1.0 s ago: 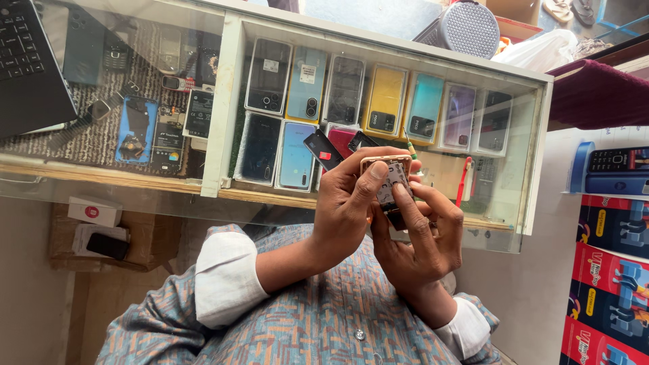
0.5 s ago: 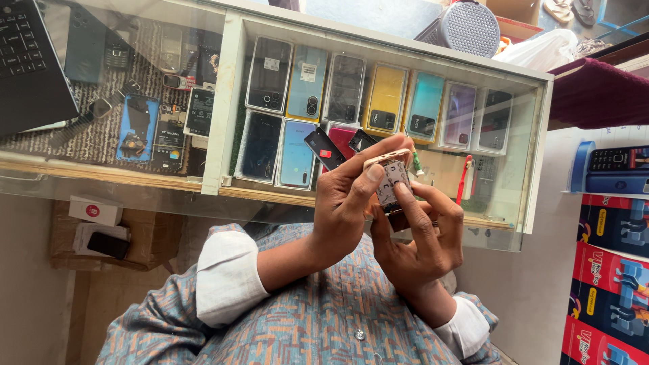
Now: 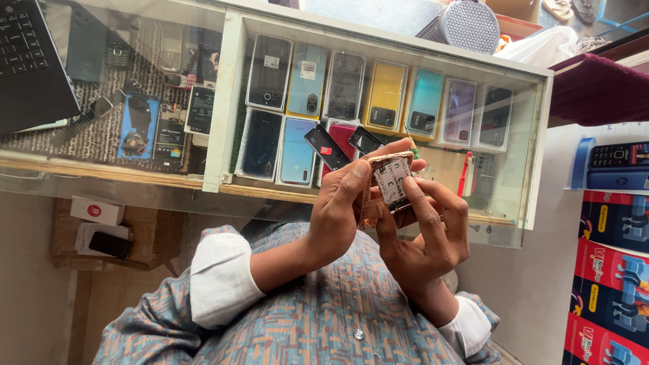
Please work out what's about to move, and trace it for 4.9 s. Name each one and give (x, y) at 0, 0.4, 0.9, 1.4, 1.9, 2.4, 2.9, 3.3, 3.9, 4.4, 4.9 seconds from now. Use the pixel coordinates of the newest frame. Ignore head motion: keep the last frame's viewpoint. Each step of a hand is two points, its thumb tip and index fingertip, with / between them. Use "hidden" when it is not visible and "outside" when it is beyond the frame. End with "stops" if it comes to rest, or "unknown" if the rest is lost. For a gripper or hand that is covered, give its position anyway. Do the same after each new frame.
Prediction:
opened gold keypad phone: (393, 185) (396, 188) (395, 183) (396, 183) (399, 178) (404, 175) (407, 172) (404, 174) (403, 180) (395, 186) (386, 190)
left hand: (358, 160)/(403, 143) (364, 168)/(400, 148) (376, 172)/(387, 146) (373, 163)/(387, 145) (367, 159)/(390, 141) (375, 160)/(395, 138) (377, 161)/(397, 139) (377, 161)/(397, 139) (389, 182)/(395, 144) (385, 183)/(389, 150) (377, 184)/(382, 154)
right hand: (379, 201)/(411, 179) (380, 204)/(412, 182) (381, 202)/(410, 181) (380, 199)/(406, 177) (386, 194)/(411, 171) (388, 185)/(417, 164) (390, 184)/(420, 163) (389, 184)/(417, 163) (386, 191)/(417, 172) (379, 198)/(405, 178) (365, 203)/(396, 181)

